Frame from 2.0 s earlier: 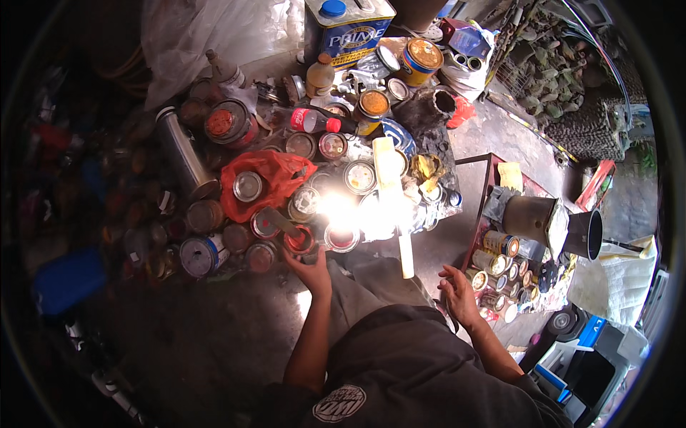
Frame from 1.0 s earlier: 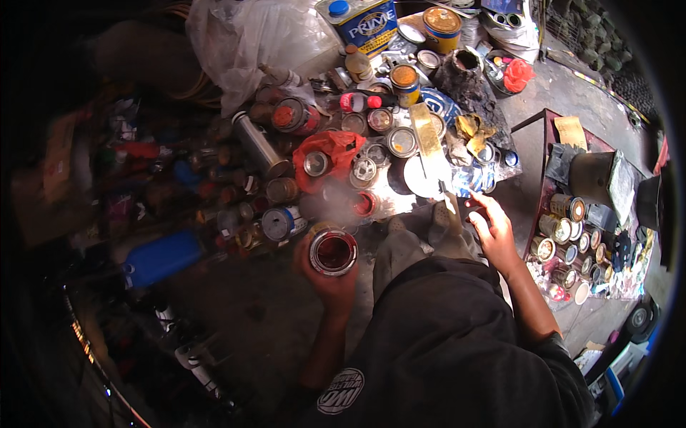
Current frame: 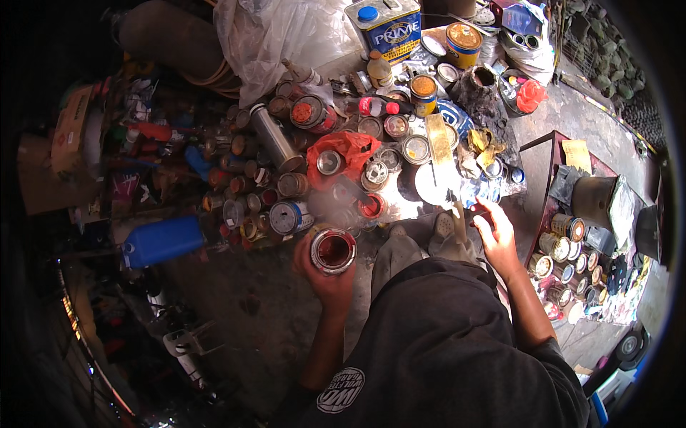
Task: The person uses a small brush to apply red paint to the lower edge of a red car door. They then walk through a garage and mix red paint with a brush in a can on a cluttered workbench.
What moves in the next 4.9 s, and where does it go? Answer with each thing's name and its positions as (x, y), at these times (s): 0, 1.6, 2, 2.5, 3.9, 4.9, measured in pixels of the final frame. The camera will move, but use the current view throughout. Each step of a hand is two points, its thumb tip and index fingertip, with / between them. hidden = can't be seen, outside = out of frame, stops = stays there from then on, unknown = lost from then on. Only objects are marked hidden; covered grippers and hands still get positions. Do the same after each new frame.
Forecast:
blue and yellow paint can with silver rim: (333, 251) (328, 263) (325, 264) (328, 265) (405, 203) (400, 200)
left hand: (350, 254)/(306, 239) (346, 265)/(301, 251) (343, 266)/(299, 252) (346, 267)/(302, 253) (423, 209)/(391, 196) (416, 213)/(385, 199)
right hand: (476, 221)/(476, 201) (474, 222)/(473, 201) (473, 221)/(473, 200) (475, 221)/(474, 199) (505, 240)/(509, 216) (499, 233)/(501, 209)

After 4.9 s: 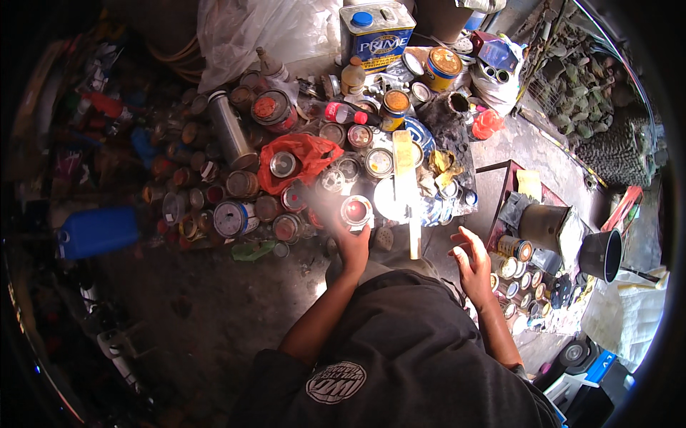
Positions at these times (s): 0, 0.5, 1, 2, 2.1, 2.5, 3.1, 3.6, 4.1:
red-stained open paint can: (318, 216) (321, 217) (329, 218) (319, 238) (319, 234) (344, 230) (439, 268) (471, 298) (539, 285)
flat metal stirring spatula with red tip: (307, 198) hidden hidden (351, 247) (351, 247) (389, 232) (451, 285) (467, 311) (535, 257)
left hand: (367, 225)/(336, 209) (342, 227)/(305, 216) (350, 230)/(321, 213) (334, 252)/(318, 208) (334, 250)/(319, 206) (350, 244)/(340, 202) (418, 282)/(435, 241) (441, 308)/(471, 274) (501, 293)/(530, 253)
right hand: (455, 251)/(459, 229) (455, 255)/(459, 232) (429, 269)/(437, 245) (340, 273)/(331, 257) (345, 274)/(335, 257) (393, 251)/(395, 241) (492, 312)/(484, 308) (511, 335)/(506, 330) (595, 273)/(586, 264)

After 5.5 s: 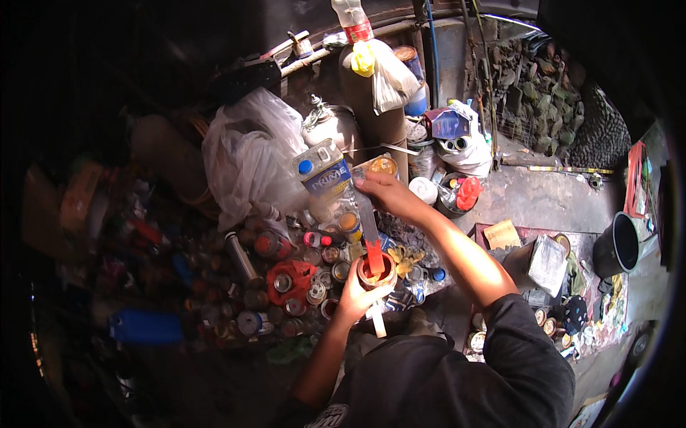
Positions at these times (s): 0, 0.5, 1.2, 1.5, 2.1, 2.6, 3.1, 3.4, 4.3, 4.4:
red-stained open paint can: (376, 271) (357, 285) (361, 280) (364, 294) (350, 317) (337, 321) (321, 331) (329, 314) hidden hidden
flat metal stirring spatula with red tip: (368, 221) (353, 242) (368, 247) (370, 290) (352, 327) (334, 334) (311, 332) (322, 320) (316, 326) (318, 326)
left hand: (390, 289)/(378, 261) (375, 297)/(357, 273) (381, 293)/(354, 269) (379, 303)/(351, 278) (363, 329)/(341, 298) (349, 335)/(331, 304) (334, 341)/(314, 320) (342, 325)/(324, 310) (323, 315)/(323, 289) (329, 318)/(336, 291)
right hand: (356, 182)/(355, 194) (352, 207)/(349, 215) (372, 220)/(371, 226) (373, 295)/(373, 287) (365, 342)/(353, 329) (343, 350)/(331, 335) (318, 342)/(312, 333) (327, 329)/(324, 320) (329, 340)/(320, 329) (329, 341)/(320, 329)

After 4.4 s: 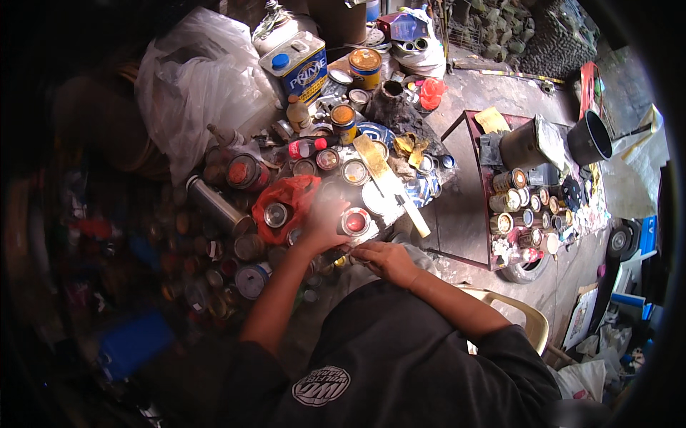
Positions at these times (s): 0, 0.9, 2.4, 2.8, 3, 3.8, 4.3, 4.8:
blue and yellow paint can with silver rim: (355, 223) (342, 208) (304, 267) (300, 266) (305, 263) (314, 252) (341, 255) (450, 196)
flat metal stirring spatula with red tip: (346, 249) (349, 250) (370, 235) (373, 235) (373, 235) (363, 242) (373, 245) (489, 196)
left hand: (346, 239)/(345, 203) (348, 229)/(332, 185) (316, 278)/(290, 245) (315, 276)/(287, 245) (311, 275)/(288, 245) (322, 268)/(297, 237) (341, 271)/(327, 237) (436, 217)/(445, 178)
right hand: (366, 264)/(351, 252) (365, 263)/(354, 255) (398, 234)/(394, 234) (397, 234)/(393, 233) (397, 235)/(393, 234) (388, 237)/(381, 234) (374, 253)/(374, 243) (497, 197)/(491, 197)

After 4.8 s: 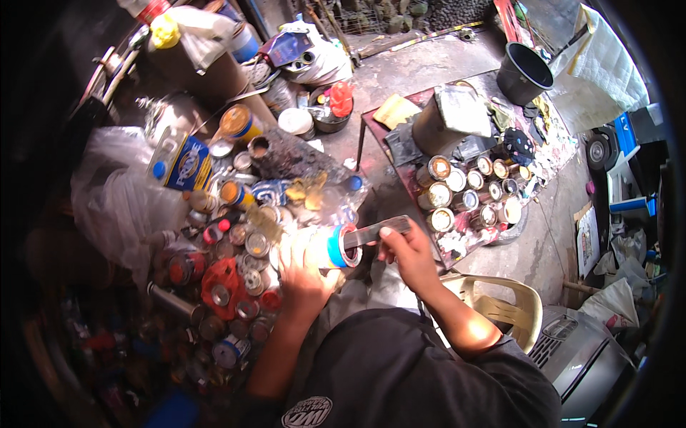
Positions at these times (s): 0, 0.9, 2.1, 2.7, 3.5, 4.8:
blue and yellow paint can with silver rim: (333, 247) (420, 197) (407, 224) (260, 341) (248, 342) (250, 321)
flat metal stirring spatula with red tip: (375, 232) (460, 192) (466, 202) (273, 357) (249, 355) (281, 295)
left hand: (333, 267)/(317, 235) (420, 215)/(414, 175) (407, 242)/(398, 196) (280, 343)/(237, 330) (266, 342)/(225, 333) (261, 328)/(237, 316)
right hand: (384, 231)/(380, 232) (488, 185)/(483, 189) (491, 203)/(483, 198) (298, 372)/(270, 373) (272, 365)/(250, 358) (292, 285)/(294, 282)

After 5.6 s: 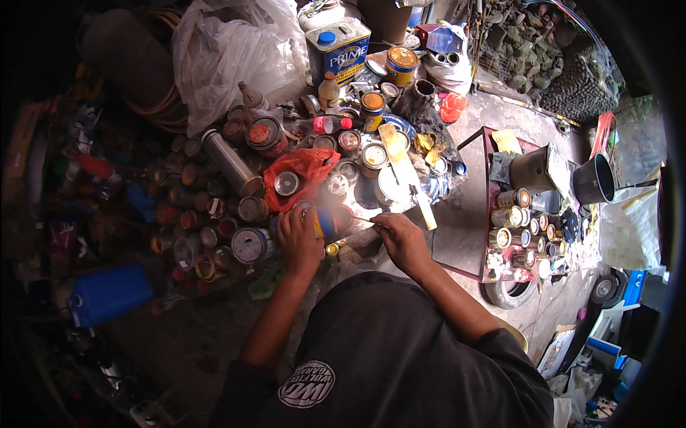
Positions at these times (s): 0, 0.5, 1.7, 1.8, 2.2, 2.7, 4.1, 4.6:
blue and yellow paint can with silver rim: (318, 223) (317, 221) (317, 220) (316, 220) (319, 222) (316, 221) (322, 228) (311, 235)
flat metal stirring spatula with red tip: (364, 220) (361, 224) (362, 221) (359, 221) (358, 214) (372, 215) (355, 241) hidden
left hand: (318, 237)/(313, 207) (317, 236)/(310, 206) (314, 235)/(310, 205) (314, 235)/(310, 205) (316, 236)/(311, 208) (315, 238)/(308, 208) (331, 242)/(305, 208) (330, 248)/(297, 212)
right hand: (378, 231)/(376, 220) (372, 235)/(370, 225) (372, 234)/(370, 222) (369, 231)/(366, 221) (368, 217)/(369, 211) (395, 212)/(394, 209) (374, 269)/(369, 250) (357, 263)/(345, 249)

